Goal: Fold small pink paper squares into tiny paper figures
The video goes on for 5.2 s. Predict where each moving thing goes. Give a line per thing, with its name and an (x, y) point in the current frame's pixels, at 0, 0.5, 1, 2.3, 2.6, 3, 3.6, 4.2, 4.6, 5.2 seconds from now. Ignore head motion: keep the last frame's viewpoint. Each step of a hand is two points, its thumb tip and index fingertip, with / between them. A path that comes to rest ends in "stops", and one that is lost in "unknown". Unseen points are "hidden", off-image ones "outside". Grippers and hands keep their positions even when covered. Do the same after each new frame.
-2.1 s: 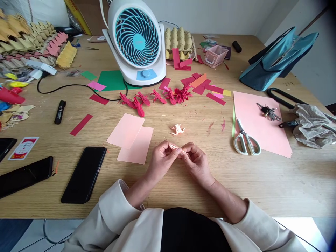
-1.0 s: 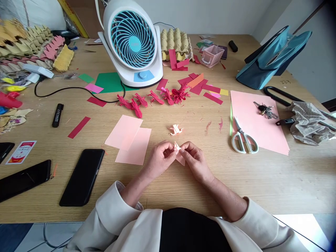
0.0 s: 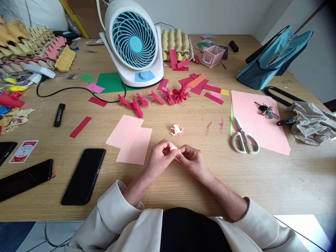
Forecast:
small folded pink paper: (174, 148) (175, 148) (175, 150) (181, 156) (179, 147) (181, 147) (176, 149) (181, 146) stops
left hand: (179, 150)/(173, 154) (178, 147)/(175, 155) (175, 146)/(172, 154) (181, 155)/(181, 157) (178, 150)/(175, 147) (179, 149)/(176, 149) (176, 148)/(170, 153) (178, 148)/(175, 147) (176, 146)/(174, 145) (177, 149)/(175, 150)
right hand: (175, 154)/(177, 157) (177, 150)/(179, 156) (176, 152)/(176, 155) (180, 154)/(182, 155) (177, 154)/(178, 153) (182, 148)/(183, 150) (183, 148)/(183, 143) (183, 148)/(184, 142) (185, 145)/(184, 141) (182, 148)/(183, 148)

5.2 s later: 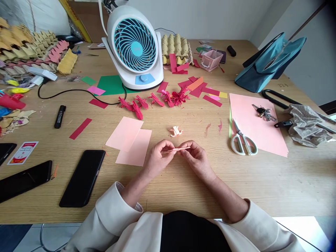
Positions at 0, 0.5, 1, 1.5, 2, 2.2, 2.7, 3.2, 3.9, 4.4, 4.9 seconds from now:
small folded pink paper: (178, 150) (177, 149) (175, 155) (175, 157) (176, 156) (175, 156) (174, 157) (174, 157) stops
left hand: (176, 150)/(174, 152) (178, 153)/(175, 150) (178, 159)/(176, 154) (174, 161)/(176, 159) (173, 157)/(176, 158) (173, 158)/(175, 159) stops
right hand: (181, 150)/(182, 150) (184, 150)/(184, 152) (181, 156)/(180, 158) (179, 158)/(179, 159) (178, 158)/(179, 159) (177, 158)/(178, 159) (176, 158)/(174, 161) (176, 158)/(175, 160) (176, 158)/(175, 160) (177, 157)/(177, 160) (178, 156)/(179, 159)

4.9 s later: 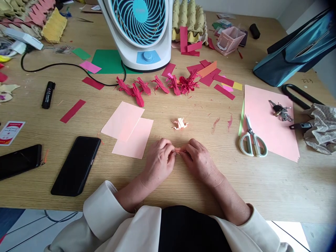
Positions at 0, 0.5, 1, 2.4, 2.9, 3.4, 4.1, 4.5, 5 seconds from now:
small folded pink paper: (178, 150) (178, 150) (179, 150) (179, 150) (179, 151) (173, 150) stops
left hand: (173, 153)/(175, 154) (173, 152)/(175, 154) (172, 152)/(174, 154) (172, 152)/(173, 154) (172, 152)/(174, 154) (170, 151)/(172, 153) (169, 151)/(168, 155) (167, 152)/(167, 155) (166, 164)/(175, 153)
right hand: (180, 151)/(181, 154) (183, 150)/(185, 154) (187, 149)/(191, 151) (187, 149)/(188, 150) (193, 146)/(189, 146) (180, 151)/(176, 154) stops

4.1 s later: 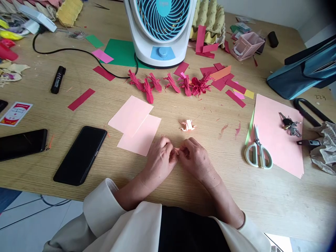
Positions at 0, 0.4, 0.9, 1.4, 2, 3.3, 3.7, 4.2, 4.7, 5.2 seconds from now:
small folded pink paper: (177, 151) (176, 151) (176, 151) (176, 151) (176, 151) (193, 144) (192, 144) (191, 146) (184, 150) (189, 144)
left hand: (174, 152)/(173, 155) (172, 152)/(172, 155) (169, 164)/(179, 154) (170, 165)/(180, 154) (169, 165)/(179, 156) (192, 147)/(183, 152) (191, 149)/(183, 153) (192, 149)/(185, 153) (191, 147)/(181, 154) (189, 145)/(184, 148)
right hand: (182, 152)/(183, 154) (182, 151)/(183, 154) (184, 151)/(183, 154) (185, 152)/(183, 154) (185, 152)/(183, 155) (190, 144)/(191, 149) (188, 146)/(189, 149) (189, 146)/(190, 150) (196, 140)/(191, 143) (194, 142)/(197, 146)

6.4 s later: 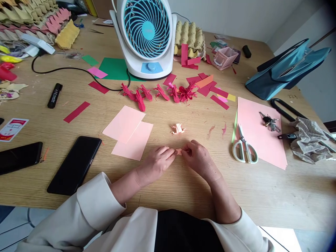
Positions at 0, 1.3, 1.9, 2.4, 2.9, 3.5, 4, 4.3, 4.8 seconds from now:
right hand: (184, 151)/(185, 155) (180, 151)/(184, 154) (181, 153)/(182, 157) (179, 152)/(180, 156) (181, 159)/(176, 155) (183, 163)/(175, 154) stops

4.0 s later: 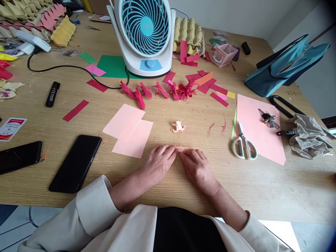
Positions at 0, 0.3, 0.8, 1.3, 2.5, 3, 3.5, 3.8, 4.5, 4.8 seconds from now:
small folded pink paper: (180, 149) (181, 150) (181, 149) (181, 149) (181, 138) (177, 146) (178, 144) stops
left hand: (171, 160)/(178, 150) (171, 160)/(179, 150) (171, 161)/(180, 151) (172, 161)/(181, 150) (186, 142)/(180, 137) (183, 145)/(179, 145) (183, 143)/(176, 145) (180, 143)/(175, 146) (179, 142)/(176, 141) (179, 141)/(175, 141)
right hand: (184, 161)/(176, 153) (184, 161)/(178, 154) (185, 162)/(177, 153) (186, 163)/(179, 154) (190, 141)/(189, 137) (180, 142)/(182, 145) (179, 147)/(180, 146) (179, 148)/(180, 148) (181, 145)/(182, 148) (181, 145)/(183, 148)

